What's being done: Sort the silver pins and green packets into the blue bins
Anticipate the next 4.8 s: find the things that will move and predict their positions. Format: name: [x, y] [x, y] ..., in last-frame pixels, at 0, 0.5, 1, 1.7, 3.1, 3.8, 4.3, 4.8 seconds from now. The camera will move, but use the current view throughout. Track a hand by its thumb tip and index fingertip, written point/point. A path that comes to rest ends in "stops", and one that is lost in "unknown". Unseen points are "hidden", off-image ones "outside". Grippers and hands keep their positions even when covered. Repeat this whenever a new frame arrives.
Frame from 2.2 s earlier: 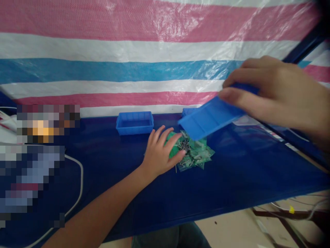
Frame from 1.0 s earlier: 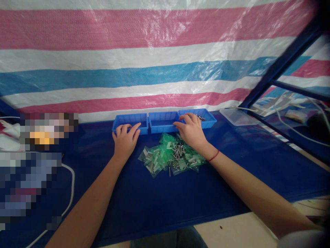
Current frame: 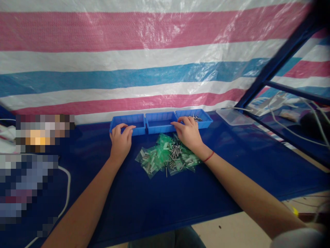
blue plastic bin: [195, 118] [195, 118] [195, 118] [195, 118] [195, 118] [195, 118] [196, 119] [210, 129]
pile of green packets: [168, 156] [170, 153] [175, 152] [181, 151] [171, 151] [176, 153] [175, 153] [173, 158]
bunch of silver pins: [196, 118] [196, 118] [196, 118] [196, 118] [196, 118] [196, 118] [195, 119] [209, 131]
left hand: [131, 131]/[134, 127] [172, 165]/[169, 144] [171, 175]/[168, 146] [175, 174]/[167, 142] [175, 174]/[172, 146] [167, 154]/[166, 145] [167, 156]/[165, 146] [171, 161]/[167, 141]
right hand: [177, 127]/[172, 123] [176, 157]/[170, 147] [191, 165]/[179, 135] [196, 138]/[198, 133] [175, 158]/[173, 142] [201, 123]/[206, 120] [212, 116]/[213, 118] [228, 112]/[234, 113]

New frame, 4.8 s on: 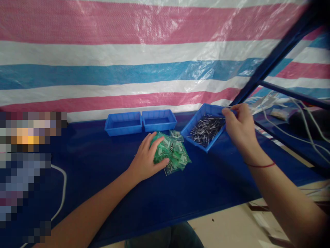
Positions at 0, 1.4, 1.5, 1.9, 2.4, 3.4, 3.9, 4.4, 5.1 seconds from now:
blue plastic bin: [206, 127] [169, 126] [169, 127] [167, 126] [166, 124] [168, 123] [166, 122] [168, 121] [169, 119]
bunch of silver pins: [206, 130] [165, 136] [164, 136] [165, 136] [166, 137] [165, 140] [165, 142] [165, 145] [166, 146]
left hand: [167, 159]/[163, 139] [169, 160]/[167, 140] [169, 160]/[168, 141] [169, 159]/[169, 144] [169, 159]/[172, 145] [168, 158]/[170, 148] [170, 159]/[174, 146] [174, 177]/[175, 150] [173, 173]/[173, 150]
right hand: [224, 111]/[229, 112] [178, 117]/[179, 116] [177, 118]/[178, 117] [175, 120]/[176, 117] [172, 122]/[172, 118] stops

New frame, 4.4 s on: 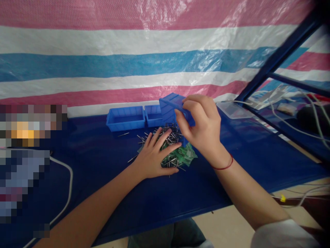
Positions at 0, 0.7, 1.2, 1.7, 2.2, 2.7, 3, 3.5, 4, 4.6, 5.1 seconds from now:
blue plastic bin: [174, 114] [176, 112] [180, 111] [186, 107] [213, 96] [200, 111] [195, 112] stops
pile of green packets: [176, 152] [176, 152] [176, 152] [176, 152] [176, 152] [176, 152] [176, 152] [176, 152] [170, 149] stops
left hand: [178, 172]/[180, 145] [178, 169]/[177, 146] [178, 168]/[176, 146] [177, 166]/[176, 146] [177, 165]/[177, 146] [177, 165]/[177, 147] [177, 165]/[177, 147] [177, 165]/[177, 147] [172, 155]/[168, 137] [166, 146]/[164, 133] [157, 139]/[157, 126]
right hand: [179, 115]/[177, 111] [180, 116]/[179, 110] [184, 114]/[184, 108] [190, 111]/[192, 106] [241, 91]/[247, 94] [216, 108]/[219, 110] [211, 110]/[215, 113] [206, 109]/[213, 113] [172, 131]/[174, 120] [164, 134]/[165, 136] [167, 130]/[165, 127]

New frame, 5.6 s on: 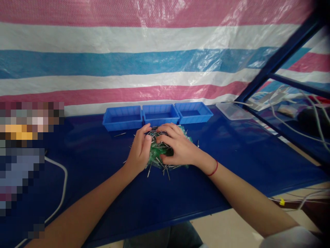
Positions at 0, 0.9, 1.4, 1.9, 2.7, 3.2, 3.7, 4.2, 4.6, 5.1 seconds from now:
bunch of silver pins: [159, 140] [163, 134] stops
small green packet: hidden [157, 149] [159, 145] [159, 136] [156, 135] [161, 137] [122, 119] stops
small green packet: hidden hidden hidden hidden hidden hidden hidden hidden [154, 144] [156, 131]
left hand: [148, 136]/[150, 125] [150, 136]/[153, 128] [151, 137]/[153, 129] [157, 139]/[156, 135] [158, 136]/[156, 136] [154, 145]/[166, 136] [125, 119]/[121, 114] [137, 128]/[140, 126] [150, 145]/[155, 139] [158, 140]/[158, 138]
right hand: [162, 157]/[157, 144] [166, 150]/[166, 151] [165, 144]/[163, 145] [171, 133]/[171, 134] [174, 137]/[169, 129] [167, 133]/[169, 129] [169, 134]/[170, 128] [161, 152]/[160, 148] [162, 146]/[160, 147] [162, 140]/[166, 140]

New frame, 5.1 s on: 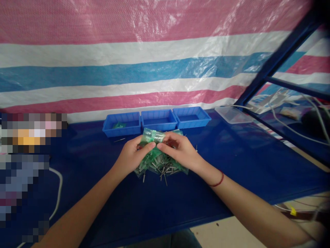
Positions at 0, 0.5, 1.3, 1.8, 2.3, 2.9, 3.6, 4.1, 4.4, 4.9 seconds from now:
small green packet: [153, 136] [150, 141] [125, 120] [128, 124] [128, 124] [128, 124] [128, 124] hidden hidden hidden
small green packet: hidden hidden [140, 162] [140, 162] [142, 154] [152, 154] [150, 149] [118, 125] stops
left hand: [155, 146]/[155, 143] [151, 137]/[156, 147] [126, 122]/[120, 113] [140, 144]/[138, 145] [144, 162]/[144, 153] [151, 149]/[150, 152] [150, 136]/[153, 138] [120, 125]/[117, 124] [134, 136]/[133, 136] [146, 153]/[148, 148]
right hand: [159, 145]/[163, 145] [165, 147]/[156, 146] [161, 152]/[153, 144] [156, 160]/[152, 157] [155, 160]/[152, 156] [155, 151]/[164, 160] [164, 152]/[157, 152] [163, 154]/[155, 150] [162, 150]/[156, 148] [161, 150]/[156, 151]

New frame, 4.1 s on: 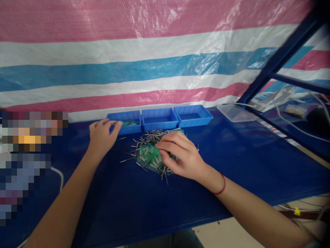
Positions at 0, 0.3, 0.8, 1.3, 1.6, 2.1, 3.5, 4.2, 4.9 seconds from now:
small green packet: [150, 152] [150, 152] [149, 150] [155, 141] [157, 142] [150, 138] [126, 123] stops
small green packet: hidden hidden hidden hidden hidden hidden [145, 157] [146, 157] [155, 141]
left hand: [121, 124]/[117, 123] [135, 135]/[134, 135] [147, 152]/[149, 147] [152, 143]/[153, 141] [144, 133]/[152, 146] [152, 140]/[151, 140] [133, 135]/[133, 134] [143, 160]/[148, 156] [155, 143]/[157, 140]
right hand: [164, 154]/[156, 150] [163, 149]/[157, 148] [162, 149]/[157, 150] [158, 149]/[163, 149] [167, 144]/[164, 145] [168, 136]/[168, 133] [161, 154]/[158, 151] [157, 165]/[153, 155] [158, 145]/[161, 147]

